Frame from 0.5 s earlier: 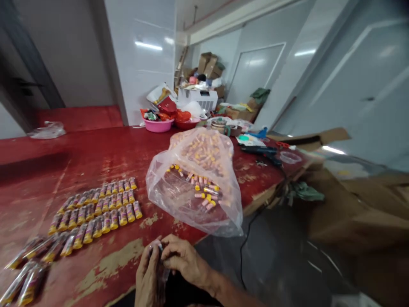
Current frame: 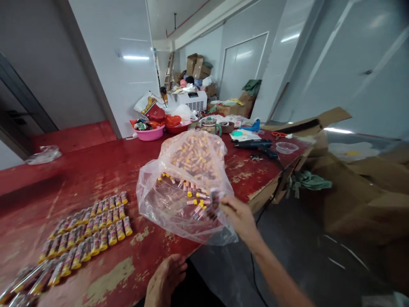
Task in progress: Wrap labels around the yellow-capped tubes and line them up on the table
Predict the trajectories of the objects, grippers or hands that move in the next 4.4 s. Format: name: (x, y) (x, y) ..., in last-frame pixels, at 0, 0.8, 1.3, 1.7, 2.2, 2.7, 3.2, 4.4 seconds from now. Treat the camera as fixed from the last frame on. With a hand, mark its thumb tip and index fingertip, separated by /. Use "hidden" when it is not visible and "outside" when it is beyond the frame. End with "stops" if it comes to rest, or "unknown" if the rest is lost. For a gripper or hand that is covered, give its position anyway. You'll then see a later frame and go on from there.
stack of printed label sleeves: (214, 203) (229, 191) (177, 271) (154, 288) (125, 272) (138, 280) (120, 254) outside
yellow-capped pink tube: hidden hidden hidden hidden hidden hidden (199, 217) outside
left hand: (170, 257)/(179, 257) (181, 258)/(185, 257) (176, 259)/(189, 261) (150, 269)/(168, 281) (134, 268)/(140, 258) (145, 272)/(150, 272) (130, 250)/(133, 252) (97, 293)/(102, 290)
right hand: (220, 205)/(218, 208) (235, 186)/(234, 187) (177, 252)/(172, 251) (155, 267)/(151, 265) (136, 274)/(142, 273) unknown

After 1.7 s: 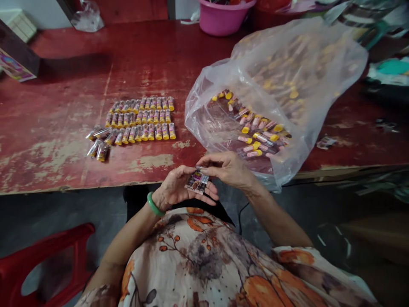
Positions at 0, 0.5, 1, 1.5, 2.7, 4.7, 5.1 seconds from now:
stack of printed label sleeves: (197, 182) (171, 160) (178, 169) (165, 146) (143, 170) (157, 170) (161, 171)
yellow-capped pink tube: hidden hidden hidden (248, 150) (179, 190) (175, 189) (180, 191)
left hand: (196, 169)/(212, 184) (179, 161)/(184, 156) (186, 168)/(188, 169) (175, 147)/(175, 150) (148, 163)/(150, 162) (175, 174)/(171, 174) (176, 173)/(173, 176)
right hand: (201, 169)/(197, 166) (181, 166)/(184, 167) unknown

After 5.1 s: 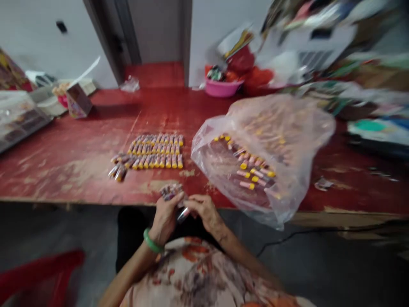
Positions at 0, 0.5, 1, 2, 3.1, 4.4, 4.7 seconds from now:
stack of printed label sleeves: (171, 192) (162, 191) (157, 192) (161, 194) (161, 196) (165, 190) (174, 192)
yellow-capped pink tube: (185, 213) (195, 205) (180, 198) (175, 196) (173, 196) (127, 176) (127, 176)
yellow-capped pink tube: (247, 184) (247, 184) (247, 184) (247, 184) (247, 184) (245, 185) (228, 185)
left hand: (183, 195)/(180, 198) (171, 186)/(170, 187) (165, 184)/(165, 188) (171, 193)/(174, 194) (172, 196)/(173, 198) (173, 190)/(177, 191) (181, 189)/(181, 190)
right hand: (186, 204)/(186, 209) (194, 200)/(194, 199) (185, 206)/(184, 199) (183, 200)/(176, 197) (181, 203)/(176, 203) (246, 189)/(241, 185) (226, 189)/(228, 185)

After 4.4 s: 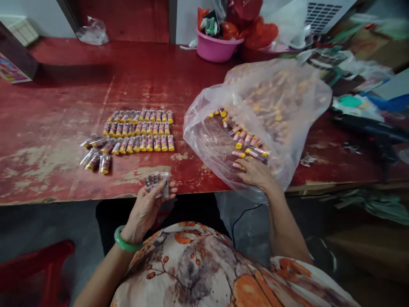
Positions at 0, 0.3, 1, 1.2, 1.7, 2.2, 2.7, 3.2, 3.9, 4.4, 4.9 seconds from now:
stack of printed label sleeves: (157, 182) (167, 183) (160, 181) (158, 182) (153, 186) (154, 187) (151, 188) (152, 189) (155, 190) (157, 194) (159, 196)
yellow-capped pink tube: (240, 165) (229, 171) (189, 182) (187, 197) (180, 195) (182, 199) (179, 197) (177, 195) (171, 188) (173, 190) (174, 191)
left hand: (167, 181)/(170, 181) (176, 180)/(175, 180) (170, 179)/(169, 176) (169, 179)/(165, 178) (162, 181)/(161, 181) (162, 183)/(160, 180) (162, 182)/(160, 181) (163, 183)/(162, 183) (170, 188)/(170, 187) (174, 198)/(174, 193) (177, 199)/(176, 195)
right hand: (241, 170)/(236, 166) (226, 175)/(227, 170) (188, 187)/(189, 182) (188, 200)/(186, 195) (184, 199)/(182, 192) (184, 202)/(181, 194) (183, 200)/(182, 194) (181, 199)/(182, 193) (172, 199)/(172, 181) (185, 200)/(180, 197) (186, 200)/(182, 201)

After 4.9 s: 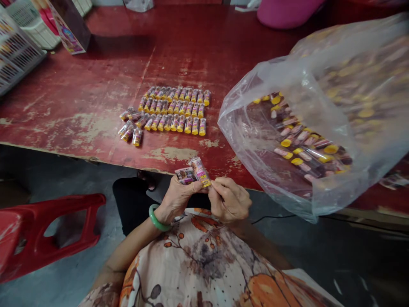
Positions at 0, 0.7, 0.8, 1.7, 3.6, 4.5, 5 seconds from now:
stack of printed label sleeves: (185, 175) (183, 171) (184, 170) (146, 146) (193, 159) (180, 155) (189, 158)
yellow-capped pink tube: (201, 173) (196, 169) (196, 167) (152, 138) stops
yellow-capped pink tube: (283, 153) (283, 153) (283, 153) (287, 146) (224, 166) (205, 171) (215, 176)
left hand: (205, 182)/(203, 178) (200, 177)/(198, 174) (201, 177)/(199, 175) (156, 141)/(163, 145) (207, 165)/(203, 162) (195, 157)/(190, 152) (205, 161)/(198, 155)
right hand: (213, 185)/(209, 185) (207, 182)/(204, 177) (209, 183)/(204, 176) (283, 151)/(284, 146) (208, 167)/(209, 166) (207, 175)/(208, 162) (214, 181)/(216, 167)

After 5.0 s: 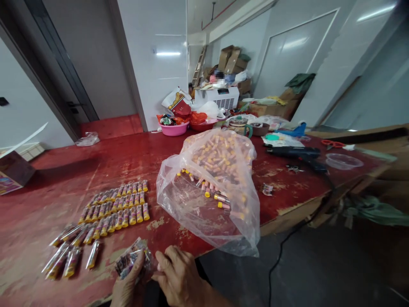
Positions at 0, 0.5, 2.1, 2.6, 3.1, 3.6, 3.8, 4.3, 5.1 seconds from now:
stack of printed label sleeves: (131, 259) hidden (126, 268) (142, 268) (138, 270) (135, 275) (133, 271) (136, 271) (113, 269)
yellow-capped pink tube: (153, 269) (152, 272) (151, 271) (156, 258) (151, 256) (149, 263) (148, 258) (148, 259) (122, 255)
right hand: (156, 274)/(154, 257) (153, 284)/(151, 275) (150, 298)/(149, 270) (159, 276)/(161, 265) (163, 274)/(153, 262) (163, 269)/(155, 264) (163, 268)/(155, 265) (159, 271)/(150, 268) (154, 273)/(149, 270)

